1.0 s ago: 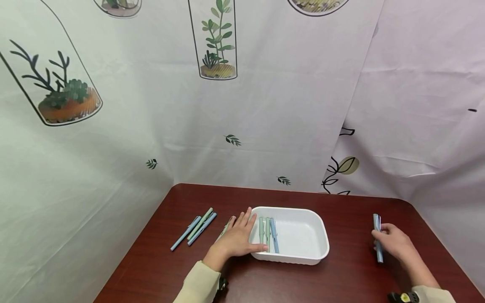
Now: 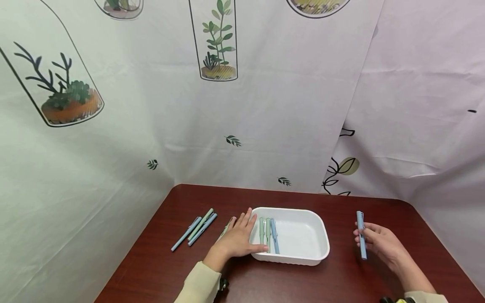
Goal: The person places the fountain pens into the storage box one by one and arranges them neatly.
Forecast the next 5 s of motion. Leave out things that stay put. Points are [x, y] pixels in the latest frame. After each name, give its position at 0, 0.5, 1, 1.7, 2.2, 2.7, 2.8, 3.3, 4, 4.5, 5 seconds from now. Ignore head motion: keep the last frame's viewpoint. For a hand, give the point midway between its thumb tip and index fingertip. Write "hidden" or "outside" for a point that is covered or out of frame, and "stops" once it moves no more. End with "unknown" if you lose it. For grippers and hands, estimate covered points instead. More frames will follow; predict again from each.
blue fountain pen: [361, 235] [355, 233] [341, 233] [330, 231] [323, 230] [317, 231] [315, 231] [309, 230] [299, 231] [296, 232] [291, 233]
right hand: [357, 230] [350, 225] [339, 223] [327, 222] [321, 221] [314, 222] [313, 222] [307, 221] [297, 223] [293, 225] [289, 227]

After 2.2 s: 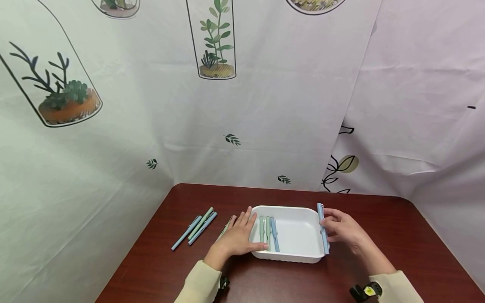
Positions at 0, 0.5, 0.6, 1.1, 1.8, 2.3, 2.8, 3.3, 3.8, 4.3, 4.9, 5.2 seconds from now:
blue fountain pen: [323, 228] [317, 229] [315, 229] [308, 228] [299, 229] [296, 230] [291, 231] [286, 232] [283, 233] stops
right hand: [321, 219] [314, 220] [313, 220] [307, 220] [297, 221] [293, 223] [288, 225] [283, 228] [280, 232] stops

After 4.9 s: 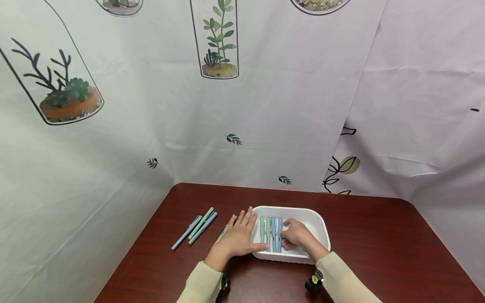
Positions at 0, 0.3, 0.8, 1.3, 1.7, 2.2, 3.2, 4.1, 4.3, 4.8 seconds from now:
right hand: [281, 234] [283, 234] [293, 226] [305, 223] [309, 227] [313, 233] unknown

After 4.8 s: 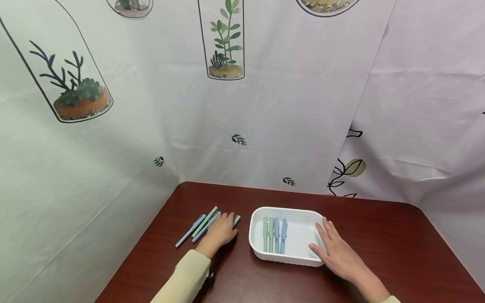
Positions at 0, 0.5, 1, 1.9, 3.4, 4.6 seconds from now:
green fountain pen: [234, 223] [235, 223] [233, 223] [232, 221] [283, 223] [306, 235]
left hand: [231, 225] [228, 230] [227, 229] [234, 213] [280, 213] [305, 230]

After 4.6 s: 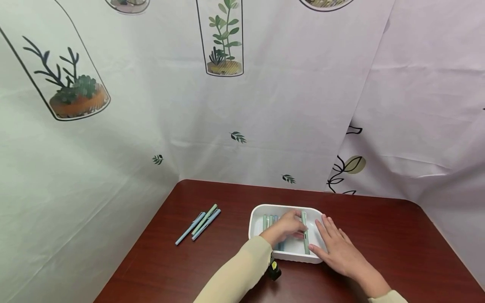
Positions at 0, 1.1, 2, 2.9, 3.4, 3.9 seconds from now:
left hand: [305, 227] [308, 239] [296, 230] [234, 213] [214, 217] [208, 224]

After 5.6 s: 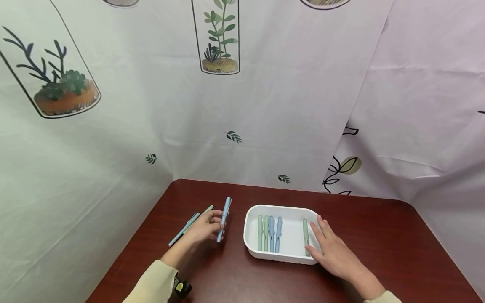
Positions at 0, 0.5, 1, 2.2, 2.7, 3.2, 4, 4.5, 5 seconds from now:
blue fountain pen: [224, 220] [243, 219] [260, 221] [290, 229] [294, 235] [299, 236] stops
left hand: [219, 221] [240, 222] [257, 223] [289, 232] [295, 237] [299, 238] [299, 243] [298, 243] [294, 238]

